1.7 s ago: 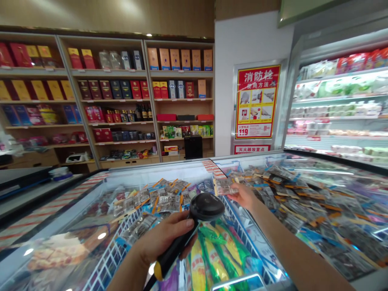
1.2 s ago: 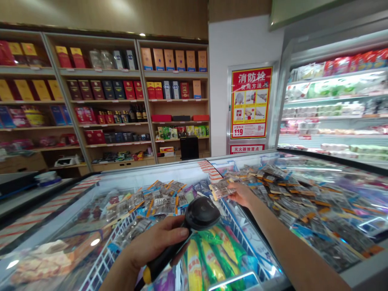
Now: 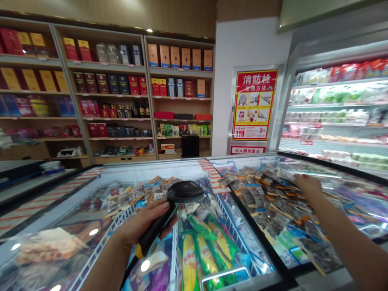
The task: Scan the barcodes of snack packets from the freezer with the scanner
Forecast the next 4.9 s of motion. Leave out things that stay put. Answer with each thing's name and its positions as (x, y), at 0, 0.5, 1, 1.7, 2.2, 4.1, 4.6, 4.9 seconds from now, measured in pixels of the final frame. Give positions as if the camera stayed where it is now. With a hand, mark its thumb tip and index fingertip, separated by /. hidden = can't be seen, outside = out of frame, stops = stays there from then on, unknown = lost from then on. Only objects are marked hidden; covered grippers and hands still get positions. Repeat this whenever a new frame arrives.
black and yellow barcode scanner: (167, 212) (157, 207) (164, 209) (162, 209) (167, 211) (161, 207) (155, 205) (155, 205)
clear dark snack packet: hidden hidden hidden (196, 199) (201, 193) hidden hidden hidden
left hand: (170, 205)/(172, 217) (160, 197)/(167, 207) (164, 200)/(168, 211) (164, 200)/(170, 209) (171, 206)/(173, 216) (165, 199)/(167, 210) (158, 197)/(162, 206) (159, 197)/(164, 206)
right hand: (295, 174)/(300, 176) (272, 173)/(274, 173) (258, 171)/(259, 167) (201, 198)/(201, 193) (199, 193)/(201, 191) (255, 168)/(258, 167) (176, 196)/(183, 199) (187, 191)/(186, 191)

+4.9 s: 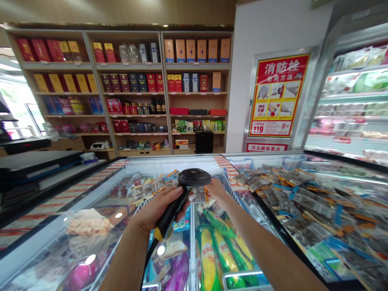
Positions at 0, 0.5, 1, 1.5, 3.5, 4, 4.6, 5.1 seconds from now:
black and yellow barcode scanner: (181, 196) (184, 203) (193, 209) (196, 205) (183, 194) (179, 194) (188, 202) (198, 206)
orange-edged clear snack packet: (199, 195) (210, 197) (236, 179) (238, 179) hidden hidden hidden hidden
orange-edged clear snack packet: hidden hidden hidden hidden hidden hidden (211, 180) (235, 181)
left hand: (185, 190)/(189, 198) (189, 194)/(192, 207) (199, 203)/(201, 214) (201, 198)/(201, 211) (188, 185)/(189, 200) (183, 184)/(185, 197) (194, 191)/(195, 203) (202, 198)/(202, 210)
right hand: (206, 185)/(204, 185) (211, 204)/(211, 201) (236, 184)/(237, 176) (240, 181)/(241, 178) (276, 164)/(282, 159) (203, 175)/(204, 175) (214, 183)/(216, 181) (238, 180)/(239, 179)

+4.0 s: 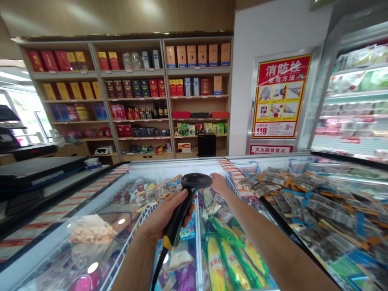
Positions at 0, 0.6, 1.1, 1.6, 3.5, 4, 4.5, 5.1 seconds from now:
black and yellow barcode scanner: (185, 202) (194, 210) (205, 215) (204, 211) (183, 201) (182, 201) (186, 204) (197, 209)
orange-edged clear snack packet: hidden (216, 185) (241, 185) (249, 182) hidden hidden hidden hidden
pale-edged clear snack packet: hidden hidden hidden hidden hidden (205, 195) (208, 198) (226, 199)
left hand: (189, 191)/(191, 205) (200, 198)/(202, 211) (210, 206)/(210, 219) (209, 204)/(209, 215) (189, 188)/(192, 201) (185, 189)/(188, 204) (192, 192)/(195, 203) (203, 199)/(203, 214)
right hand: (208, 179)/(208, 180) (219, 187)/(221, 185) (245, 185)/(245, 184) (251, 188)/(253, 183) (297, 164)/(303, 157) (201, 197)/(208, 200) (210, 205)/(211, 196) (231, 203)/(231, 193)

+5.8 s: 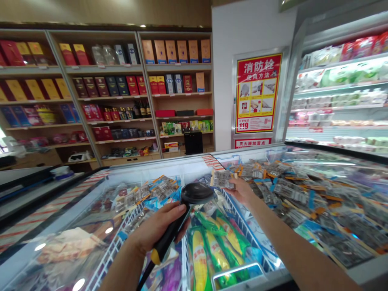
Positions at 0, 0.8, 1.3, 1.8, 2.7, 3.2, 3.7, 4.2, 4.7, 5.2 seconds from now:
black and yellow barcode scanner: (181, 213) (176, 210) (170, 208) (137, 210) (130, 210) (120, 210) (143, 217) (163, 226) (166, 224) (173, 233)
pale-edged clear snack packet: (222, 179) (256, 166) hidden hidden hidden hidden hidden hidden hidden hidden
blue-edged clear snack packet: hidden hidden hidden hidden (165, 195) (165, 195) (180, 198) (219, 190) stops
left hand: (187, 206)/(188, 218) (182, 204)/(182, 217) (174, 199)/(176, 211) (138, 200)/(145, 212) (133, 200)/(141, 209) (122, 199)/(134, 208) (145, 207)/(152, 219) (168, 219)/(169, 231) (171, 221)/(173, 231) (175, 228)/(180, 235)
right hand: (229, 181)/(229, 177) (262, 161)/(262, 158) (265, 161)/(266, 158) (172, 185)/(173, 185) unknown

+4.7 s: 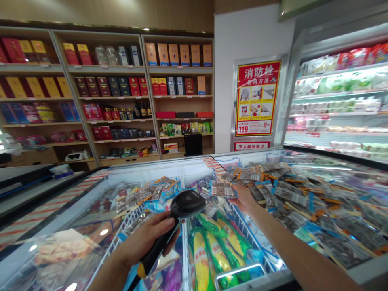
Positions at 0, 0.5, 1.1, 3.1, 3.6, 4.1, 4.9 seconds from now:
black and yellow barcode scanner: (172, 223) (179, 231) (180, 213) (180, 225) (154, 218) (163, 221) (195, 211)
clear snack packet with white label: hidden hidden hidden hidden (200, 204) (216, 199) (241, 191)
left hand: (177, 219)/(178, 230) (182, 226)/(185, 234) (185, 208)/(186, 220) (186, 219)/(184, 231) (159, 211)/(162, 221) (170, 213)/(171, 226) (199, 206)/(199, 219)

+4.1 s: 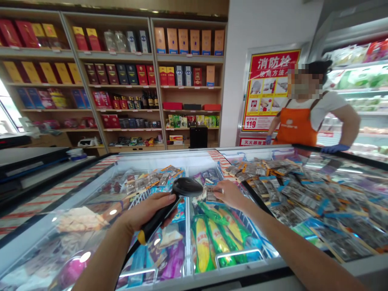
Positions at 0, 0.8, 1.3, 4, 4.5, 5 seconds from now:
black and yellow barcode scanner: (171, 203) (201, 196) (205, 207) (123, 201) (177, 189) (181, 188)
clear snack packet with white label: (220, 189) (245, 183) (238, 181) hidden hidden hidden
bunch of orange and blue snack packets: hidden (169, 175) (169, 175) (139, 193) (170, 199) (198, 205)
left hand: (178, 196)/(178, 208) (206, 192)/(204, 204) (214, 203)/(208, 217) (125, 188)/(137, 196) (175, 175)/(187, 185) (181, 175)/(193, 184)

